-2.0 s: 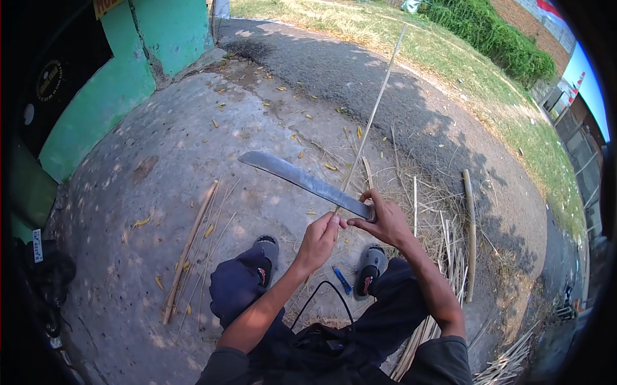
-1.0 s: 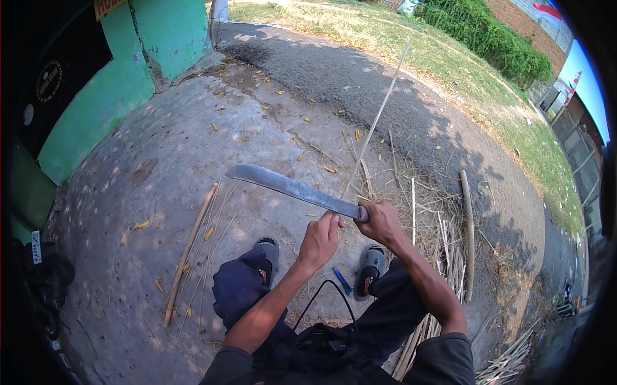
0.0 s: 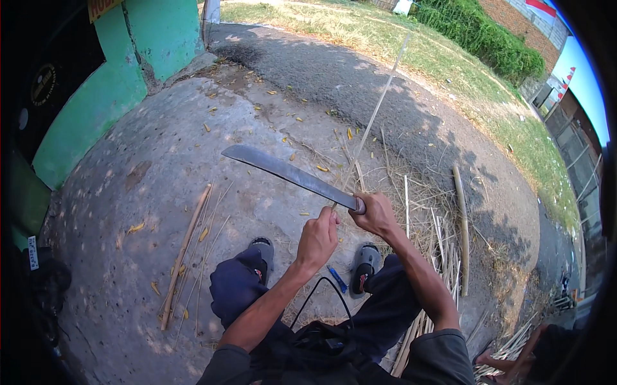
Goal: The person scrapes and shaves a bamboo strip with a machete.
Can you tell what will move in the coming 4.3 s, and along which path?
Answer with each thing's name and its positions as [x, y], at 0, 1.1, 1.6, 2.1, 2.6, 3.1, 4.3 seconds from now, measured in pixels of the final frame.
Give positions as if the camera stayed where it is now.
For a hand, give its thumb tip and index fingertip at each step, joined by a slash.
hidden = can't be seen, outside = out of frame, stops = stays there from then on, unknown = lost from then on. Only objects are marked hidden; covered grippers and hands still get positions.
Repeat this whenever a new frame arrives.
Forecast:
machete: [295, 176] [327, 142] [301, 186] [405, 137] [435, 153] [354, 145] [330, 121]
thin bamboo strip: [369, 125] [372, 144] [372, 151] [379, 201] [358, 209] [336, 188] [322, 168]
left hand: [335, 214]/[334, 220] [336, 228]/[336, 235] [337, 230]/[339, 242] [316, 263]/[313, 274] [252, 277]/[250, 287] [281, 211]/[277, 214] [316, 177]/[309, 151]
right hand: [354, 210]/[356, 208] [368, 187]/[372, 188] [360, 212]/[363, 210] [411, 179]/[412, 185] [428, 190]/[428, 196] [366, 204]/[369, 189] [321, 179]/[322, 183]

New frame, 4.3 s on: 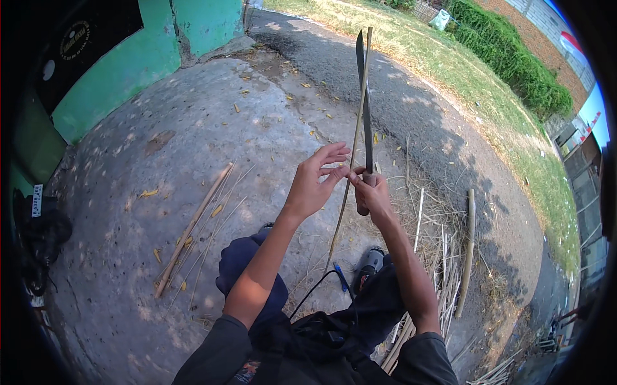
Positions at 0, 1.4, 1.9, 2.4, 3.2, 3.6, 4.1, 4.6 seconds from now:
machete: [367, 120] [347, 194] [332, 197] [328, 203] [319, 205] [318, 211] [315, 220] [313, 223]
thin bamboo strip: [352, 164] [327, 167] [332, 169] [318, 169] [307, 176] [300, 176] [291, 175] [290, 174]
left hand: [348, 170]/[344, 144] [332, 185]/[328, 181] [336, 185]/[331, 181] [325, 182]/[320, 179] [313, 165]/[321, 196] [309, 165]/[315, 195] [302, 166]/[309, 195] [293, 164]/[306, 191]
right hand: [350, 173]/[349, 178] [352, 219]/[335, 237] [319, 230]/[322, 238] [316, 236]/[321, 241] [309, 242]/[314, 247] [309, 245]/[312, 249] [312, 254]/[313, 258] [312, 260]/[314, 265]

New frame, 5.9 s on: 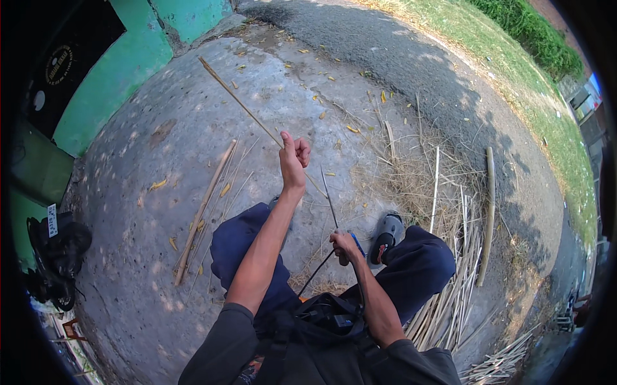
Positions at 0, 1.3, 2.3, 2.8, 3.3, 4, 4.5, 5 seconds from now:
machete: [333, 210] [323, 202] [312, 205] [321, 205] [313, 186] [330, 200] [320, 195] [328, 204]
thin bamboo strip: [279, 143] [256, 148] [258, 152] [265, 148] [264, 142] [280, 142] [275, 141] [271, 142]
left hand: [280, 132]/[300, 159] [250, 134]/[274, 154] [247, 135]/[271, 154] [255, 133]/[278, 153] [264, 132]/[286, 156] [280, 130]/[296, 159] [275, 128]/[295, 157] [267, 131]/[289, 157]
right hand: [330, 238]/[334, 241] [318, 234]/[320, 237] [316, 240]/[320, 243] [321, 239]/[324, 242] [317, 230]/[320, 233] [325, 235]/[328, 237] [318, 236]/[323, 238] [320, 237]/[323, 239]

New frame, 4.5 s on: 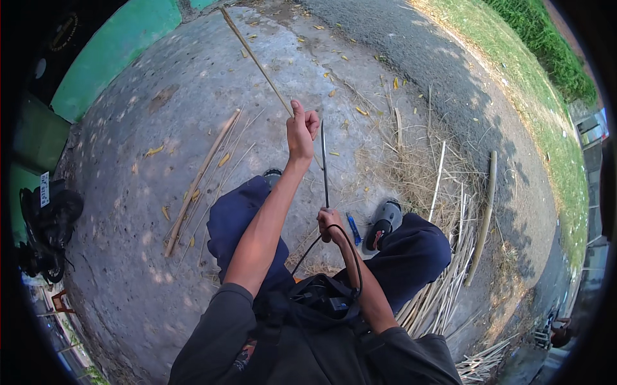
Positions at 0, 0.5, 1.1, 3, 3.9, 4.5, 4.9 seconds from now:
machete: [326, 175] [332, 185] [329, 184] [343, 217] [348, 217] [327, 170] [329, 174]
thin bamboo strip: [290, 114] [286, 114] [275, 114] [283, 116] [292, 113] [287, 118] [280, 118]
left hand: [292, 99]/[309, 132] [283, 102]/[302, 132] [277, 102]/[297, 132] [282, 101]/[300, 130] [287, 99]/[306, 129] [289, 106]/[307, 137] [280, 105]/[300, 136]
right hand: [319, 217]/[324, 219] [321, 218]/[324, 220] [320, 217]/[325, 220] [340, 241]/[341, 247] [341, 243]/[345, 246] [317, 210]/[324, 212] [319, 208]/[326, 211]

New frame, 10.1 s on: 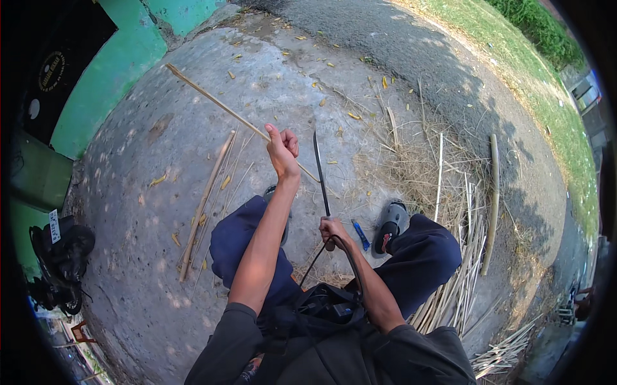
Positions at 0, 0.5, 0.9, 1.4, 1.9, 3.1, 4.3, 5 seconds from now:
machete: [322, 185] [326, 198] [348, 199] [391, 80] [409, 77] [438, 77] [343, 94] [361, 74]
thin bamboo strip: [266, 138] [264, 135] [278, 130] [225, 138] [264, 141] [310, 124] [356, 159] [366, 160]
left hand: [263, 126]/[287, 150] [262, 126]/[287, 148] [272, 118]/[297, 145] [180, 120]/[217, 142] [213, 116]/[254, 92] [357, 149]/[355, 140] [356, 163]/[354, 172] [356, 163]/[344, 184]
right hand: [320, 226]/[326, 228] [325, 240]/[329, 241] [345, 228]/[351, 233] [383, 156]/[386, 149] [389, 142]/[392, 149] [403, 136]/[405, 139] [386, 163]/[396, 162] [395, 154]/[403, 151]

